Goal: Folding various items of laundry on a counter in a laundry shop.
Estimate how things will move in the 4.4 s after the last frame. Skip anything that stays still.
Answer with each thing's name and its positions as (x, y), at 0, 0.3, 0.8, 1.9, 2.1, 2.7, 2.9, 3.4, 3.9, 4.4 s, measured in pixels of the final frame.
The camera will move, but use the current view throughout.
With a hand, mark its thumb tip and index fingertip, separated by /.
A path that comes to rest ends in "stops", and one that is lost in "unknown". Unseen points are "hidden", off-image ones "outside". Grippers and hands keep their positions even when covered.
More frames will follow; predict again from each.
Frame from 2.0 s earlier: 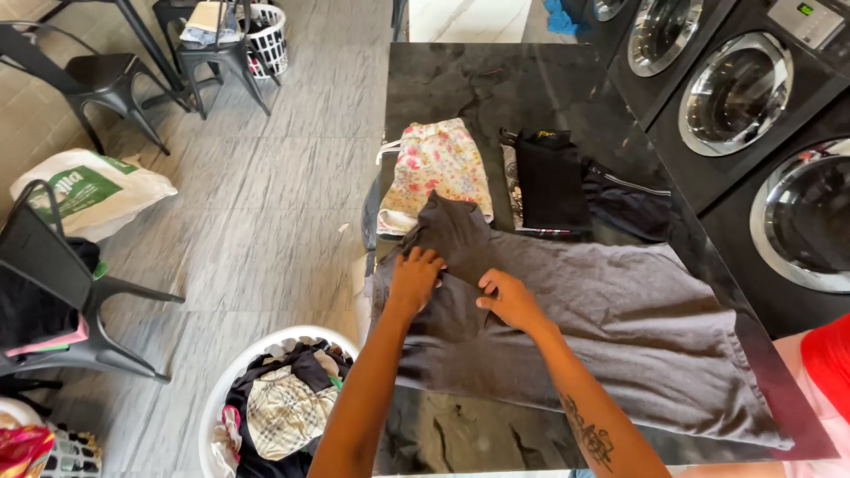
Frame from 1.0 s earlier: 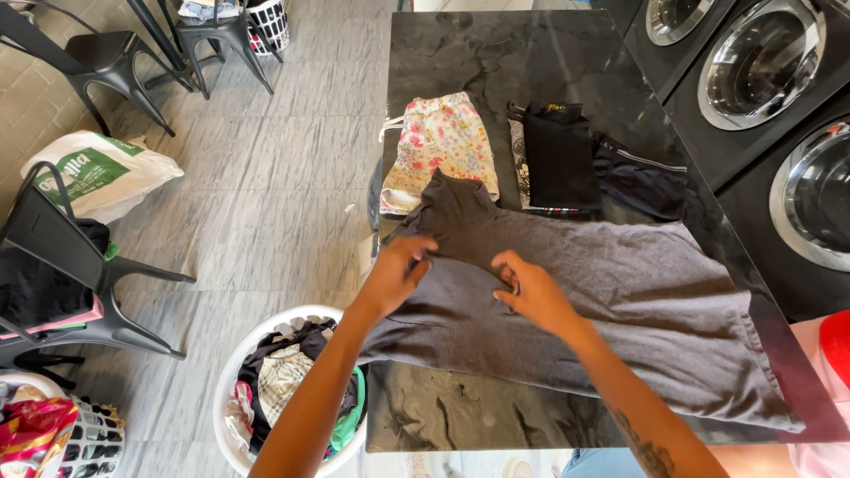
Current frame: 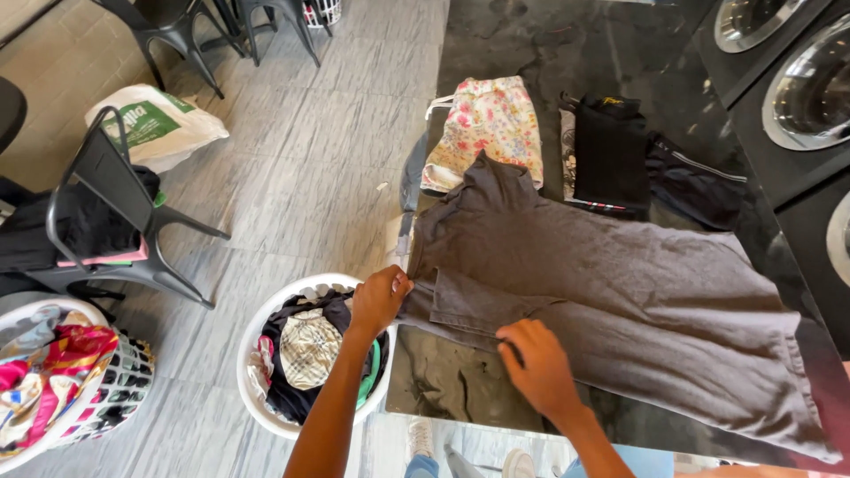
gray T-shirt with white lettering: (598, 295) (584, 289) (588, 295) (580, 318) (576, 315) (580, 310) (564, 316) (593, 298) (577, 350) (566, 354)
left hand: (410, 280)/(403, 288) (370, 302)/(376, 322) (390, 310)/(374, 303) (473, 331)/(470, 288) (487, 321)/(477, 285) (477, 216)/(459, 192) (478, 207)/(452, 193) (480, 173)/(480, 161) (429, 334)/(431, 312) (419, 374)/(417, 362)
right hand: (502, 346)/(500, 339) (464, 312)/(456, 302) (534, 298)/(536, 274) (696, 354)/(726, 334) (699, 341)/(721, 315) (720, 281)/(715, 258) (704, 260)/(695, 242) (773, 263)/(778, 243) (773, 448)/(765, 436) (740, 465)/(752, 446)

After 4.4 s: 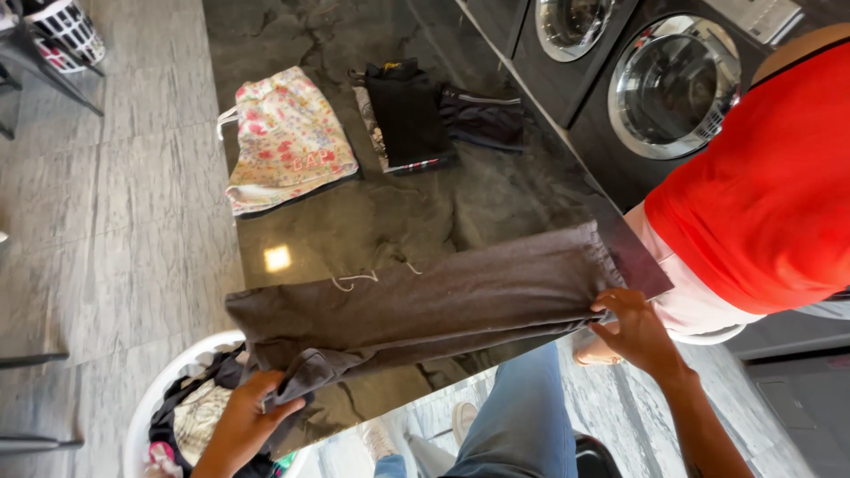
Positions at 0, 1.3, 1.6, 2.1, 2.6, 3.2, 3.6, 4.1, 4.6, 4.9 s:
left hand: (302, 399)/(298, 387) (241, 304)/(241, 312) (250, 310)/(231, 312) (271, 338)/(217, 305) (266, 360)/(222, 334) (329, 449)/(314, 406) (290, 417)/(292, 414) (280, 345)/(259, 317) (267, 345)/(257, 330) (288, 364)/(259, 335)
right hand: (589, 327)/(592, 308) (361, 398)/(350, 401) (353, 401)/(349, 398) (351, 397)/(350, 395) (351, 398)/(350, 394) (355, 399)/(348, 399) (355, 394)/(346, 395) (352, 336)/(351, 314) (363, 324)/(361, 314) (358, 353)/(365, 317)

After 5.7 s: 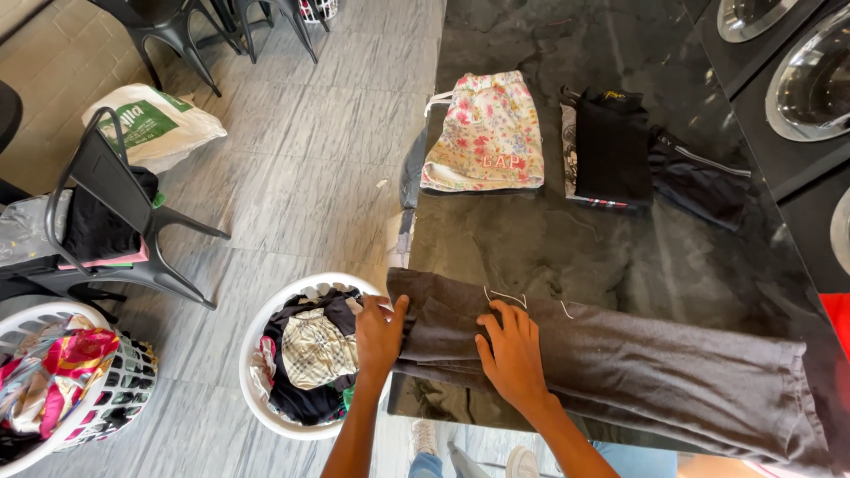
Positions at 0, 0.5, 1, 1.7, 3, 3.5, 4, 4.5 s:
gray T-shirt with white lettering: (595, 361) (590, 355) (577, 342) (583, 310) (573, 308) (577, 310) (584, 313) (570, 312)
left hand: (404, 297)/(388, 305) (430, 291)/(413, 268) (528, 332)/(529, 297) (524, 289)/(527, 258) (516, 292)/(518, 261) (612, 372)/(624, 331) (630, 391)/(638, 353) (710, 404)/(703, 347)
right hand: (480, 335)/(479, 325) (495, 313)/(493, 285) (615, 348)/(624, 313) (732, 336)/(741, 310) (766, 310)/(781, 303) (749, 394)/(756, 418) (737, 340)/(753, 322) (748, 371)/(780, 390)

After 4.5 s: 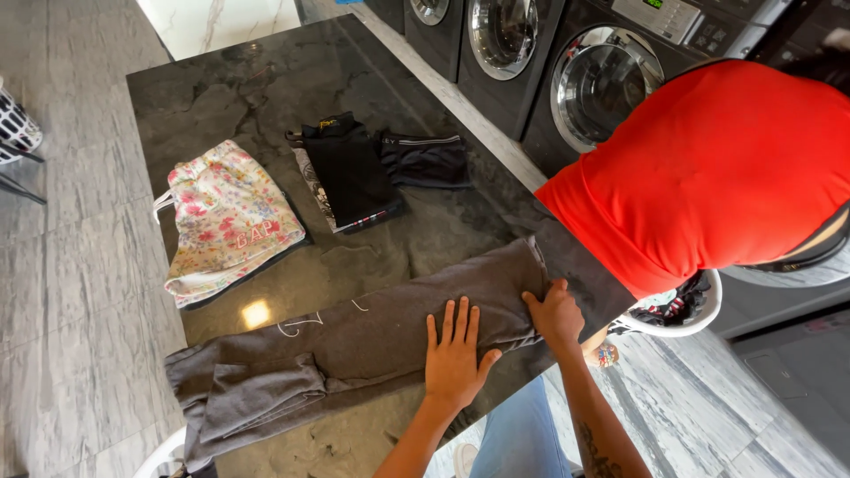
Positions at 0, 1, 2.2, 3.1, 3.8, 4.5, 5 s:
gray T-shirt with white lettering: (379, 339) (343, 358) (277, 390) (261, 396) (285, 366) (289, 397) (293, 363)
left hand: (501, 349)/(475, 306) (428, 300)/(431, 302) (211, 391)/(216, 374) (250, 393)/(246, 346) (236, 380)/(187, 394) (293, 391)/(281, 380) (251, 306)/(291, 295)
right hand: (526, 293)/(552, 291) (427, 394)/(443, 323) (370, 396)/(344, 384) (329, 360)/(318, 338) (352, 306)/(370, 275) (362, 335)/(349, 302) (391, 425)/(356, 429)

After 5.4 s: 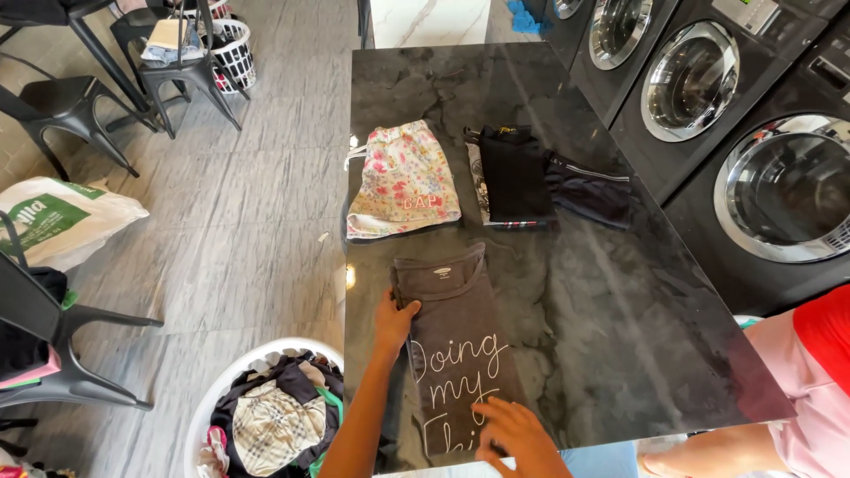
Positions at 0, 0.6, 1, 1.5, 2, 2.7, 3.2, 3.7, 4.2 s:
gray T-shirt with white lettering: (454, 356) (457, 355) (474, 355) (536, 228) (505, 181) (507, 187) (521, 177) stops
left hand: (417, 301)/(403, 287) (449, 359)/(434, 341) (466, 339)/(443, 323) (509, 192)/(486, 157) (501, 200)/(483, 190) (496, 212)/(485, 217) (498, 325)/(500, 302) (402, 453)/(405, 437) outside
right hand: (481, 451)/(486, 452) (480, 376)/(489, 360) (509, 358)/(536, 354) (576, 197)/(601, 164) (538, 195)/(551, 196) (546, 201)/(568, 196) (553, 310)/(564, 291) (414, 398)/(403, 381) (283, 424)/(262, 440)

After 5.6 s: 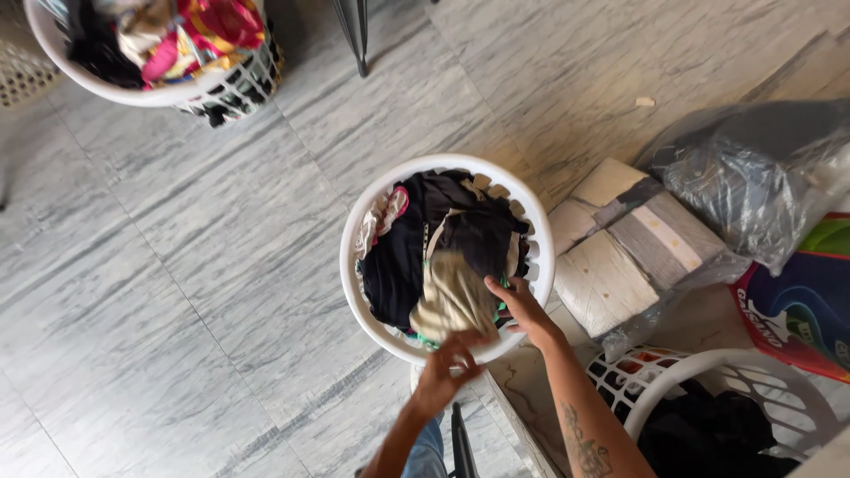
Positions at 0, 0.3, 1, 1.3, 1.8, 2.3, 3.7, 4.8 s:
beige plaid shorts: (452, 299) (465, 428) (512, 291) (621, 409) outside outside outside outside
left hand: (485, 366)/(480, 371) (495, 472)/(502, 444) outside/(520, 453) outside unknown
right hand: (488, 278)/(501, 283) (473, 395)/(495, 413) (569, 421)/(591, 433) outside outside unknown

